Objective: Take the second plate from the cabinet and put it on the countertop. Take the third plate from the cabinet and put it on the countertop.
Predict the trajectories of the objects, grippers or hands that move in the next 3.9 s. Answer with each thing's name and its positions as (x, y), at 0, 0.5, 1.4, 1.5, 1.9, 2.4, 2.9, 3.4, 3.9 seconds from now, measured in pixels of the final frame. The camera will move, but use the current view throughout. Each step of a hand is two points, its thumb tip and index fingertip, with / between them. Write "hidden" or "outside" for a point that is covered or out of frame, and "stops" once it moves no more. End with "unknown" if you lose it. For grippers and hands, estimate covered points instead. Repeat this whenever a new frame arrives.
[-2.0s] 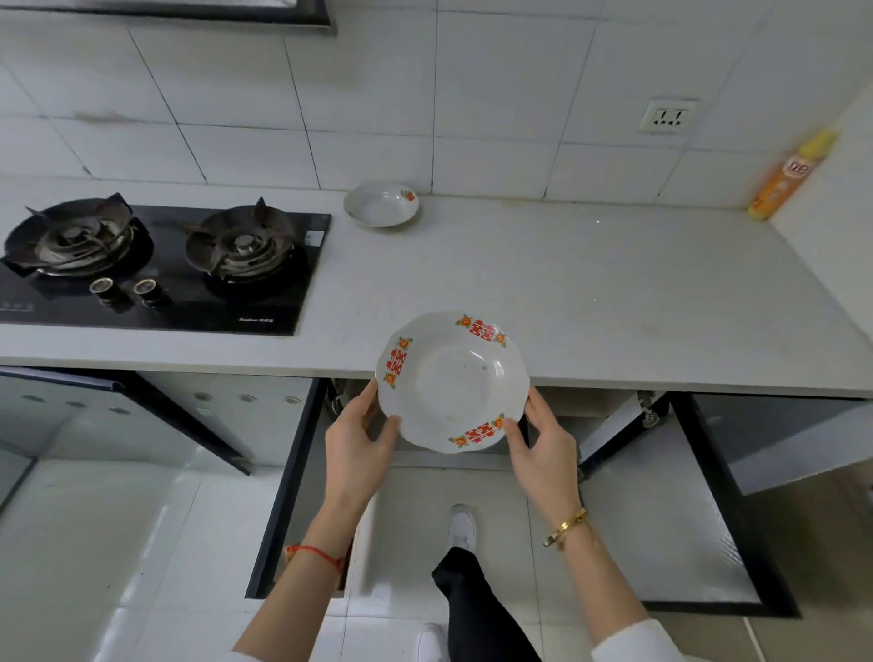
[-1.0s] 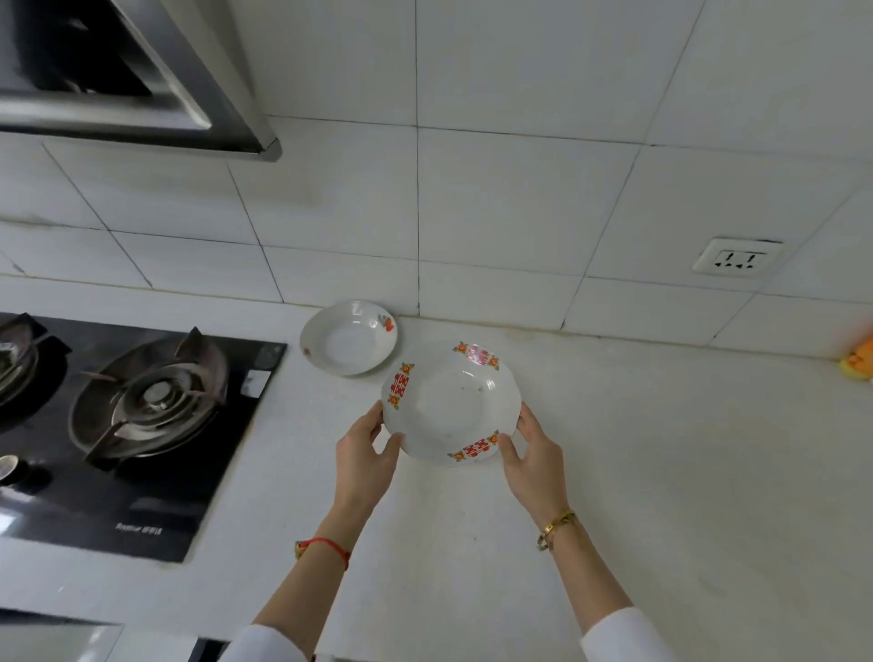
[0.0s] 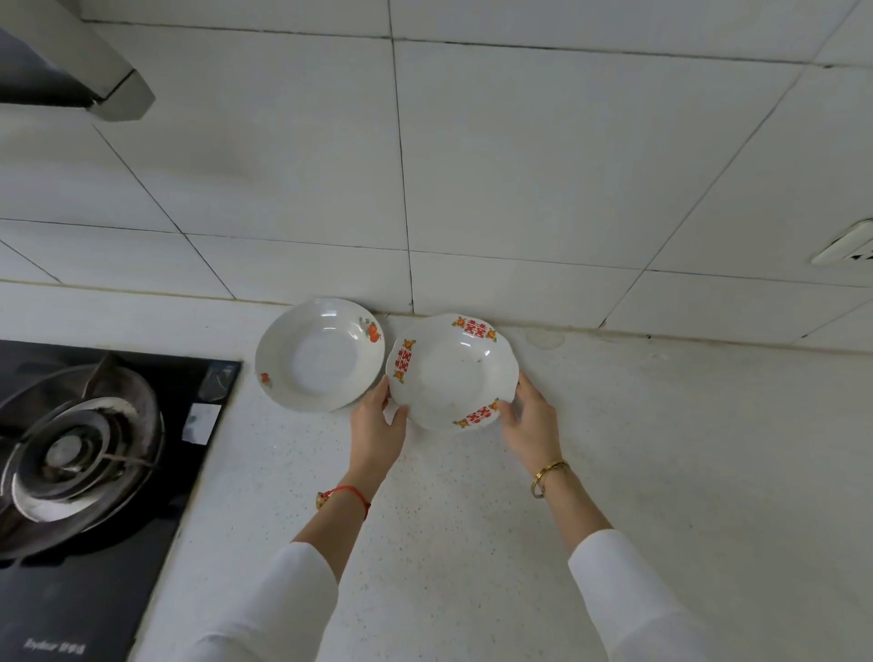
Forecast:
left hand: (407, 408)/(401, 376) (407, 404)/(396, 377) (318, 538)/(318, 482) (313, 577)/(313, 516) outside outside unknown
right hand: (499, 403)/(505, 366) (494, 400)/(506, 369) (533, 545)/(562, 485) (538, 595)/(569, 530) outside outside outside outside outside

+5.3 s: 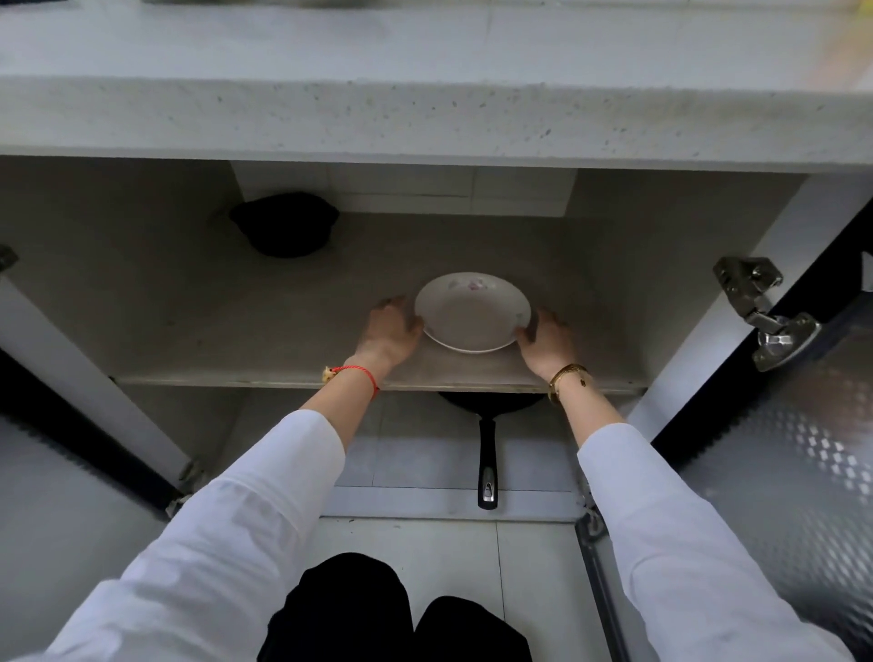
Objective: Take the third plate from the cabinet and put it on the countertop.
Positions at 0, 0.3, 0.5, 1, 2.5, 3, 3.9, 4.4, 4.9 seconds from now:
white round plate with pink flowers: (472, 311) (473, 312) (472, 315) (451, 347) (399, 416) hidden hidden hidden outside
left hand: (417, 317)/(408, 307) (429, 328)/(415, 326) (427, 334)/(421, 331) (404, 371)/(401, 352) (326, 492)/(303, 409) unknown
right hand: (518, 326)/(531, 315) (516, 332)/(514, 327) (515, 338)/(513, 328) (502, 372)/(508, 344) (496, 478)/(517, 404) unknown

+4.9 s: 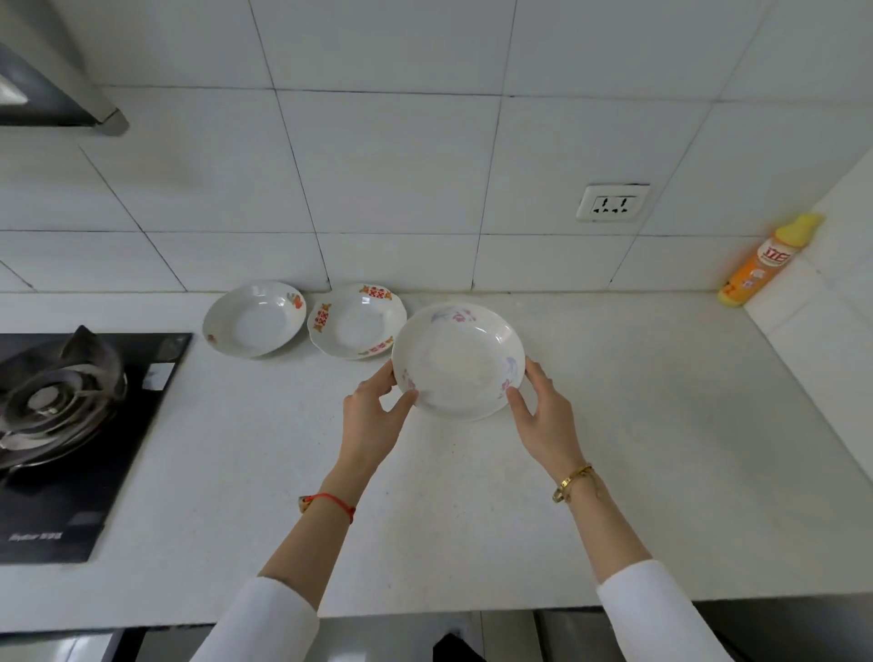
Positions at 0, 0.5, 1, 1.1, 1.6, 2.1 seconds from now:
white round plate with pink flowers: (458, 359) (454, 300) (453, 296) (453, 299) (449, 312) (450, 315)
left hand: (416, 389)/(403, 353) (422, 325)/(414, 304) (427, 316)/(418, 301) (427, 319)/(418, 304) (423, 333)/(413, 318) (424, 336)/(410, 321)
right hand: (511, 387)/(514, 359) (495, 318)/(496, 299) (490, 309)/(491, 293) (488, 311)/(490, 296) (481, 325)/(486, 311) (483, 326)/(485, 312)

